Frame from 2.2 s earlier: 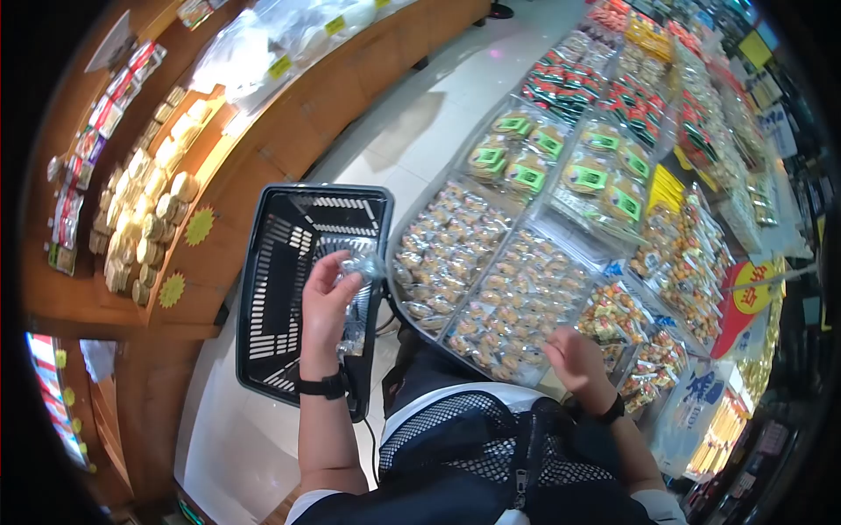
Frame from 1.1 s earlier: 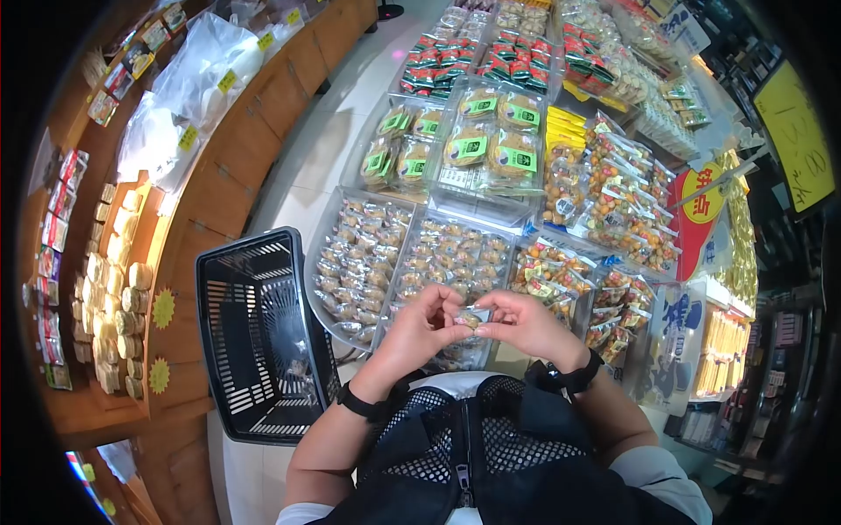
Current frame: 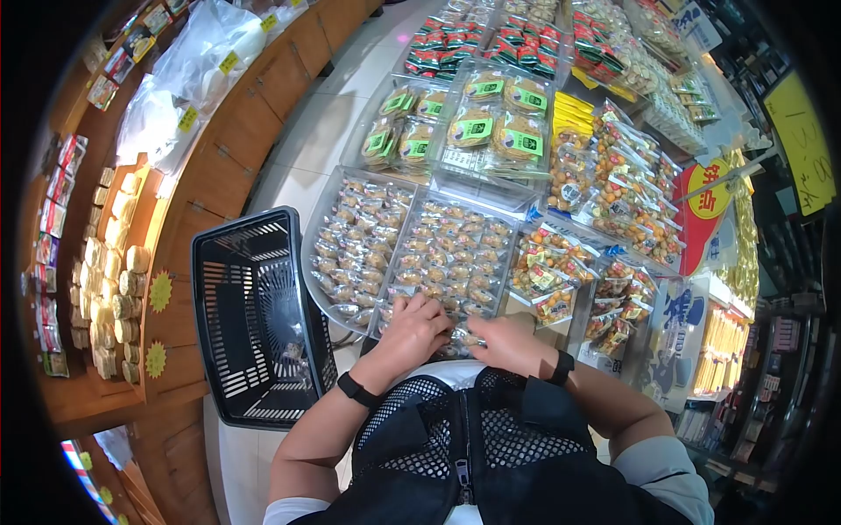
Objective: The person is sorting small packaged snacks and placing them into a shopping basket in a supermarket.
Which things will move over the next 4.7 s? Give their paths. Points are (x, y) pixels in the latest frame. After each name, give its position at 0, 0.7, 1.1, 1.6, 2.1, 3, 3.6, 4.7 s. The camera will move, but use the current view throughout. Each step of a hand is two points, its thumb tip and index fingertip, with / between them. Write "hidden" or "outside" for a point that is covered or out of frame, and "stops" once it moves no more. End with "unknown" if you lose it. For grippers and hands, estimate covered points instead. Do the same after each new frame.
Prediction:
small clear-wrapped snack: hidden hidden hidden hidden hidden hidden (259, 315) (479, 354)
left hand: (444, 339)/(447, 329) (444, 340)/(446, 330) (402, 316)/(400, 299) (327, 320)/(291, 302) (306, 313)/(289, 290) (309, 339)/(297, 331) (256, 317)/(254, 313) (447, 357)/(447, 346)
right hand: (469, 347)/(471, 334) (474, 348)/(474, 337) (477, 346)/(475, 336) (471, 349)/(479, 340) (469, 347)/(479, 337) (469, 348)/(479, 336) (476, 343)/(480, 331) (485, 361)/(490, 345)

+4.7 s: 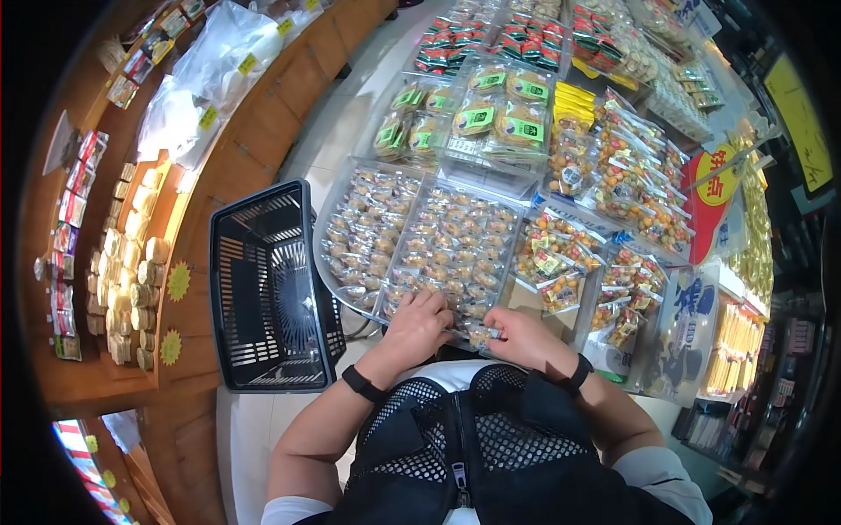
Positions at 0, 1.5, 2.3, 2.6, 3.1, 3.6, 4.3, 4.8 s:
small clear-wrapped snack: (480, 335) (453, 320) hidden hidden hidden hidden hidden hidden
small clear-wrapped snack: hidden hidden hidden hidden (277, 290) (379, 251) (418, 197) (410, 187)
left hand: (449, 337)/(448, 326) (440, 330)/(439, 322) (320, 336)/(304, 326) (324, 347)/(318, 345) (281, 293)/(275, 284) (381, 267)/(365, 242) (389, 222)/(394, 208) (386, 219)/(389, 208)
right hand: (486, 341)/(491, 326) (464, 337)/(465, 335) (476, 313)/(489, 313) (478, 311)/(493, 313) (482, 302)/(491, 302) (393, 234)/(389, 244) (420, 197)/(430, 181) (415, 189)/(409, 176)

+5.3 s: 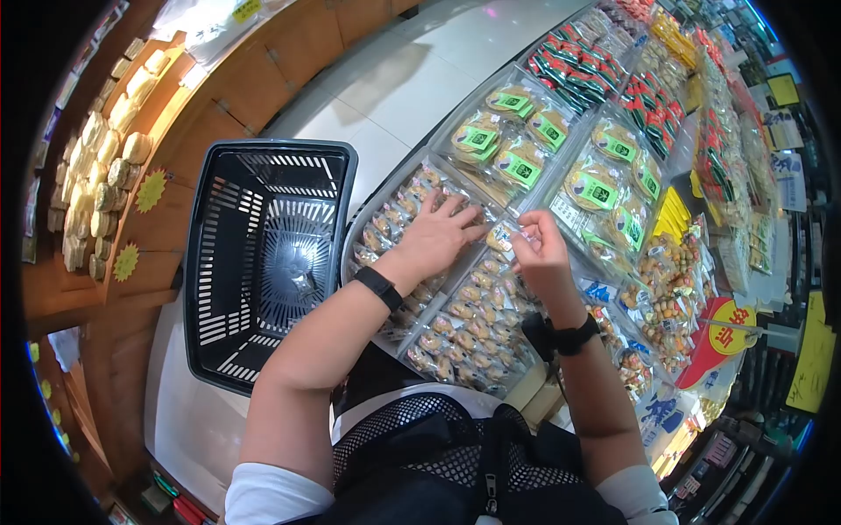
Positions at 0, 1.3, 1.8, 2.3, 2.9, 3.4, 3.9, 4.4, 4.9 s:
small clear-wrapped snack: (506, 236) (513, 249) (484, 222) (483, 226) (492, 224) (492, 218) (490, 217) (472, 220) hidden
left hand: (465, 240)/(481, 230) (456, 224)/(464, 215) (433, 203)/(444, 180) (391, 196)/(394, 164) (422, 197)/(425, 188) (467, 231)/(474, 209) (463, 226)/(468, 208) stops
right hand: (514, 236)/(521, 223) (516, 252)/(522, 237) (485, 222)/(491, 204) (486, 233)/(491, 213) (493, 231)/(501, 217) (496, 221)/(505, 203) (491, 220)/(500, 201) (481, 213)/(484, 207) (480, 220)/(467, 217)

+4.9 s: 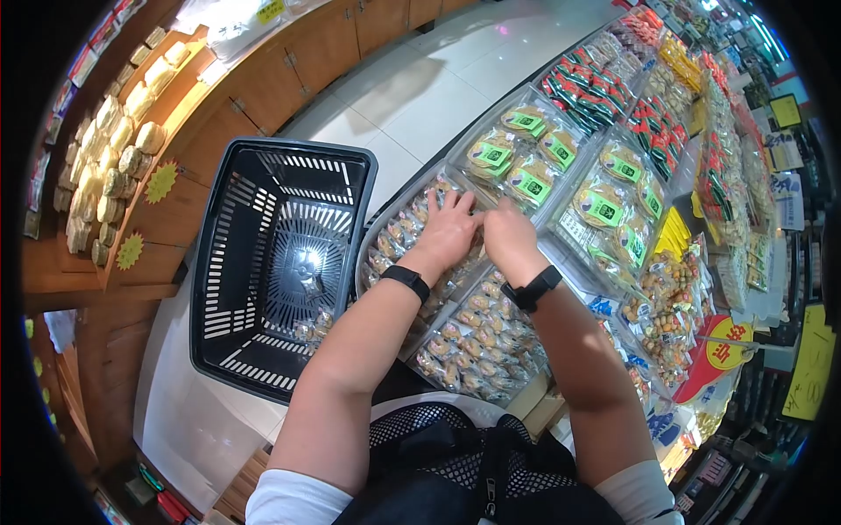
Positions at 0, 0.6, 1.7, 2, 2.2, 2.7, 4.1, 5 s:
small clear-wrapped snack: hidden hidden hidden hidden hidden hidden (266, 246) (482, 263)
left hand: (472, 233)/(484, 219) (474, 233)/(481, 218) (291, 256)/(291, 241) (299, 257)/(298, 246) (293, 261)/(293, 250) (285, 264)/(286, 253) (277, 251)/(263, 232) (483, 285)/(486, 229)
right hand: (492, 232)/(480, 228) (494, 249)/(492, 244) (484, 240)/(483, 243) (488, 243)/(489, 248) (489, 240)/(490, 241) (509, 221)/(514, 220) (493, 252)/(499, 241) (487, 302)/(496, 239)

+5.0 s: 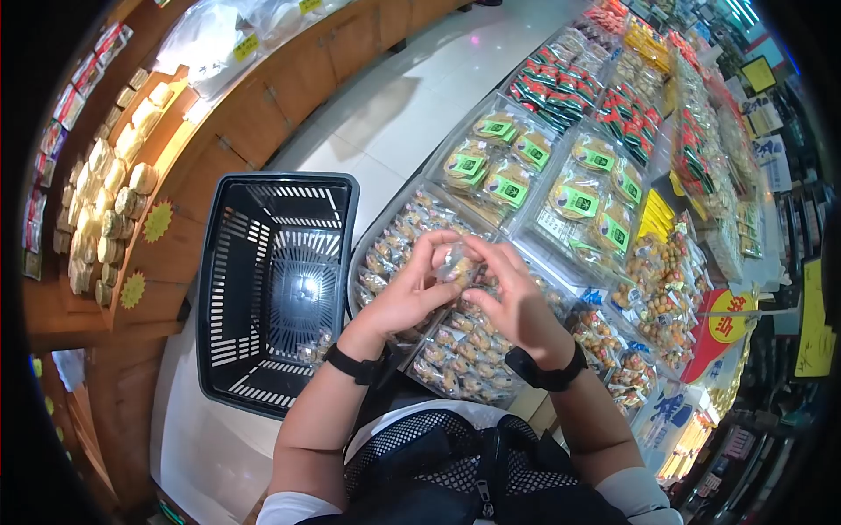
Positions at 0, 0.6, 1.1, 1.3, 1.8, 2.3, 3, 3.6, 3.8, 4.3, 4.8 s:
small clear-wrapped snack: (459, 266) (486, 247) (461, 261) hidden hidden hidden hidden hidden hidden hidden hidden
small clear-wrapped snack: hidden hidden hidden hidden hidden hidden (375, 306) (487, 281) (466, 276) (440, 292) hidden
left hand: (462, 286)/(459, 234) (457, 247)/(459, 245) (447, 270)/(448, 261) (456, 267)/(458, 255) (273, 249)/(267, 245) (330, 333)/(324, 323) (351, 308)/(347, 303) (435, 300)/(441, 294) (423, 296)/(430, 290) (422, 292)/(429, 286) (290, 294)/(286, 287)
right hand: (469, 303)/(468, 242) (492, 263)/(494, 232) (468, 265)/(467, 260) (461, 273)/(464, 262) (461, 277)/(463, 261) (464, 300)/(467, 278) (420, 319)/(396, 273) (488, 293)/(484, 265) (463, 291)/(464, 268) (445, 301)/(448, 291) (445, 300)/(448, 288)

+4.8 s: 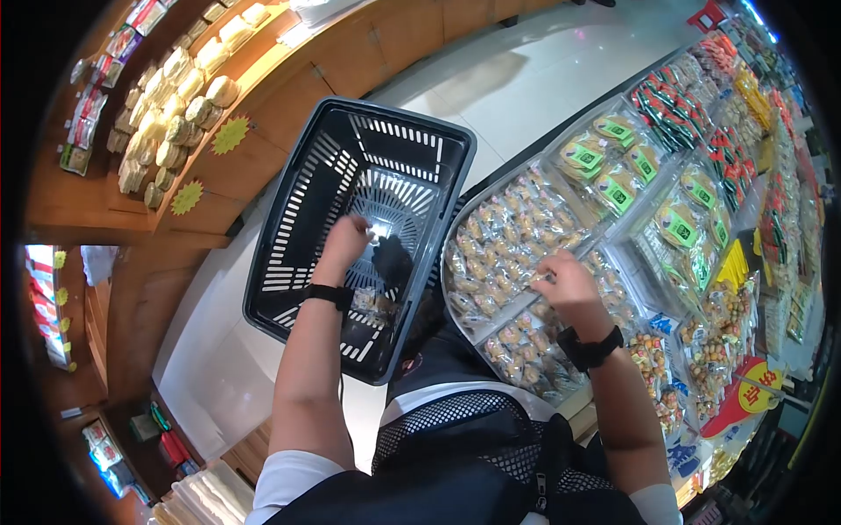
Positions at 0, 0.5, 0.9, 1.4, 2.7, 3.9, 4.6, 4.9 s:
small clear-wrapped snack: hidden hidden (376, 236) (514, 309) (515, 281) hidden hidden hidden
left hand: (370, 236)/(367, 227) (369, 300)/(358, 281) (365, 242)/(364, 243) (511, 280)/(518, 278) (500, 276)/(505, 272) (392, 309)/(394, 295) (390, 312)/(391, 302) (391, 296)/(389, 294)
right hand: (538, 285)/(543, 274) (539, 284)/(545, 274) (540, 285)/(545, 272) (521, 334)/(505, 280) (529, 301)/(521, 293) (540, 304)/(532, 298) stops

